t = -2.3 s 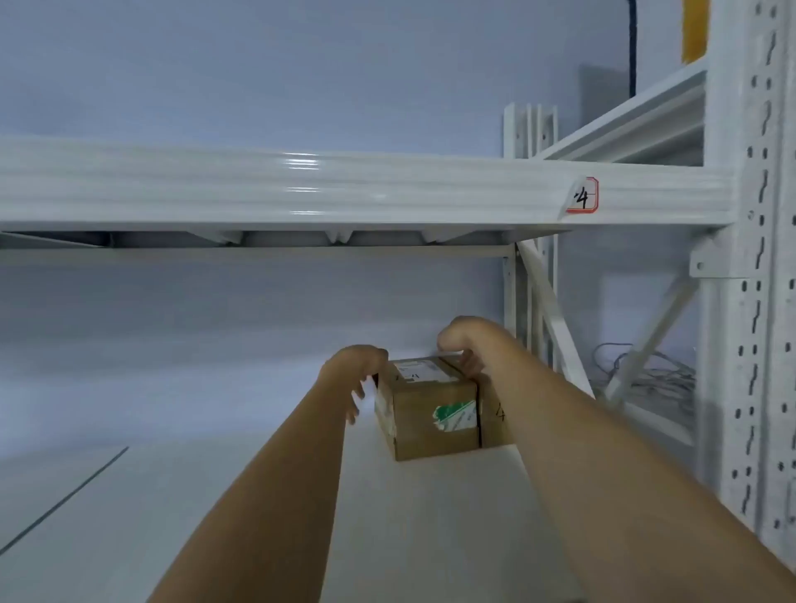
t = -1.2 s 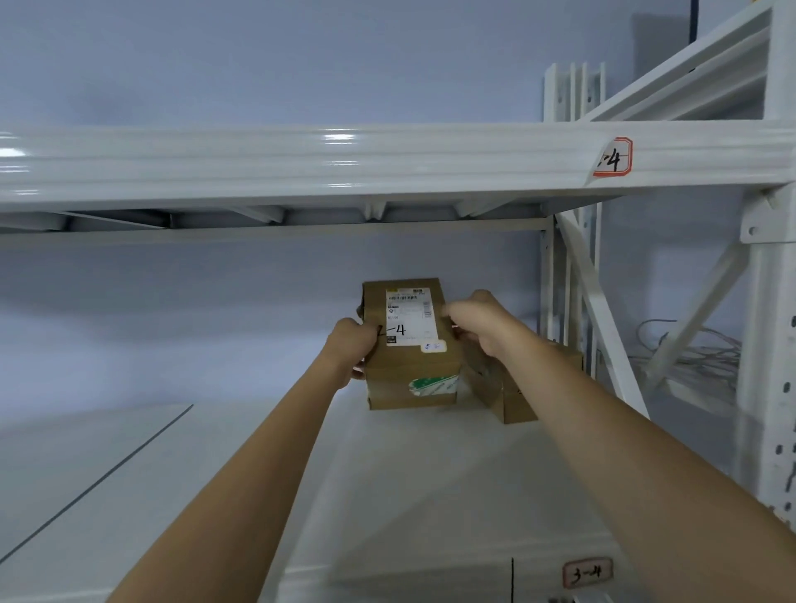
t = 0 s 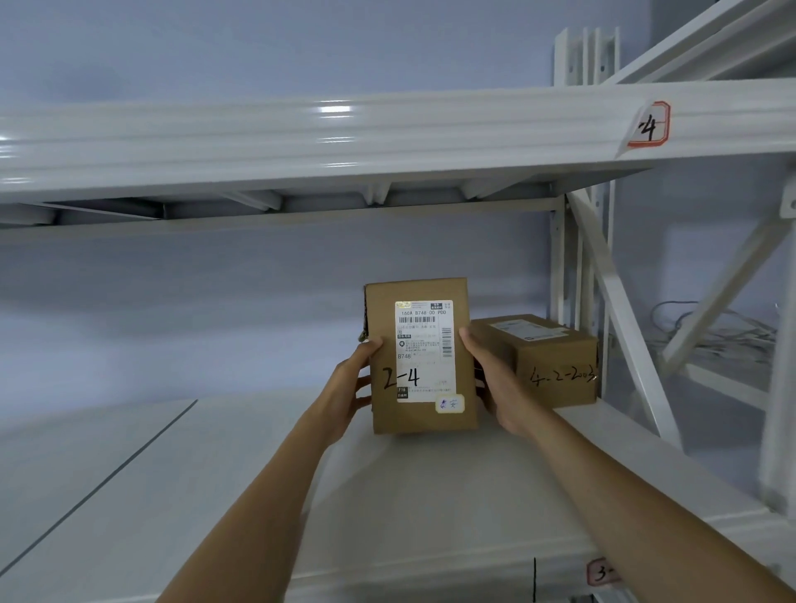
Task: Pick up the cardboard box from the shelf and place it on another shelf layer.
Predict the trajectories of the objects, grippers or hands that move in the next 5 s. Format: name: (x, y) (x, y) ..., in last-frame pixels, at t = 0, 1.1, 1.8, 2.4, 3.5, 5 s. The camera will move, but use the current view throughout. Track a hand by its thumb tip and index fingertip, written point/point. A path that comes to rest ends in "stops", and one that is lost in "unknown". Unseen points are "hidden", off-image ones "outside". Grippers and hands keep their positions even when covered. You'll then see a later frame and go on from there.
cardboard box marked 2-4 with green tape: (420, 356) (413, 348) (90, 432) outside outside outside
left hand: (378, 339)/(389, 345) (373, 337)/(385, 354) outside/(48, 440) unknown
right hand: (458, 333)/(446, 346) (446, 319)/(434, 343) (155, 381)/(142, 424) outside outside outside

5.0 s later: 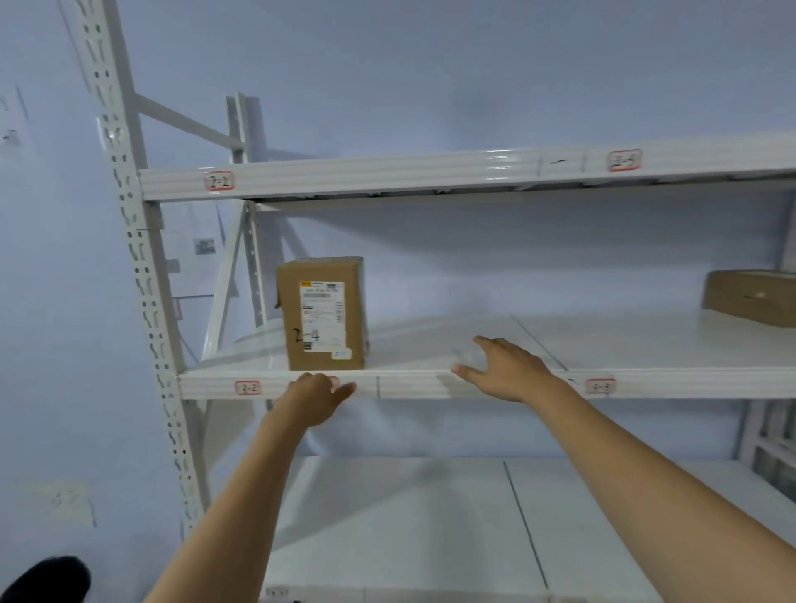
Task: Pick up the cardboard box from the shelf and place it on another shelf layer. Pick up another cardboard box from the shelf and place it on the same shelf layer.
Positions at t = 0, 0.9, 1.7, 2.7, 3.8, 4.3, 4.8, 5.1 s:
cardboard box marked 4-2-2-3: (755, 297) (755, 297) (755, 297) (745, 291) (727, 295) (731, 298) (725, 299) (725, 296)
left hand: (355, 380)/(327, 389) (793, 353)/(730, 347) (772, 279)/(735, 280) (751, 258)/(733, 272) (741, 281)/(727, 285) (759, 281)/(722, 286) (738, 284)/(718, 287) (736, 279)/(723, 285)
right hand: (454, 362)/(478, 332) outside outside (795, 245)/(783, 259) outside/(770, 280) stops

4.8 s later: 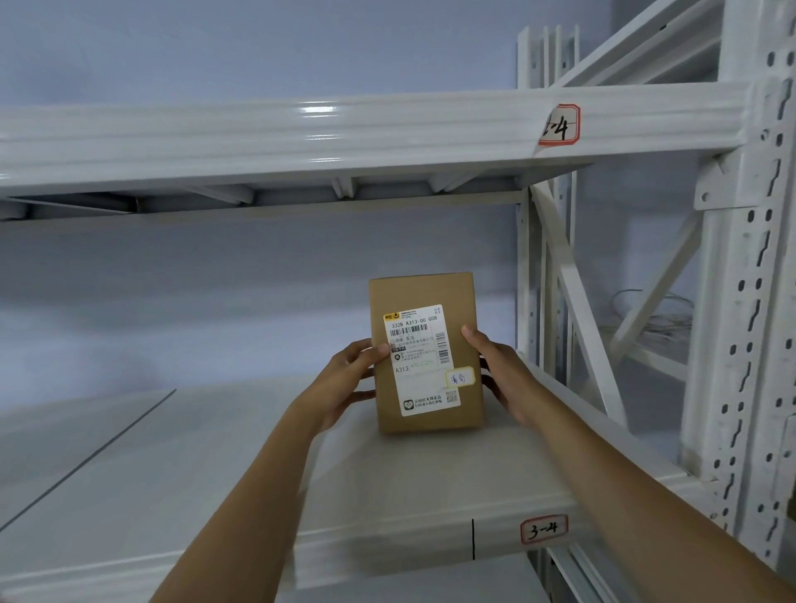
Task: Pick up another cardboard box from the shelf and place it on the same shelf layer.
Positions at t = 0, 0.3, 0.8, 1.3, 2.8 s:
cardboard box marked 4-2-2-3: (425, 353) (423, 349) (305, 324) (105, 376) outside
left hand: (388, 345)/(388, 344) (383, 339)/(389, 342) (247, 316)/(268, 322) (9, 370)/(68, 373) outside
right hand: (461, 327)/(446, 340) (455, 323)/(441, 341) (336, 299)/(323, 323) (117, 355)/(118, 372) outside

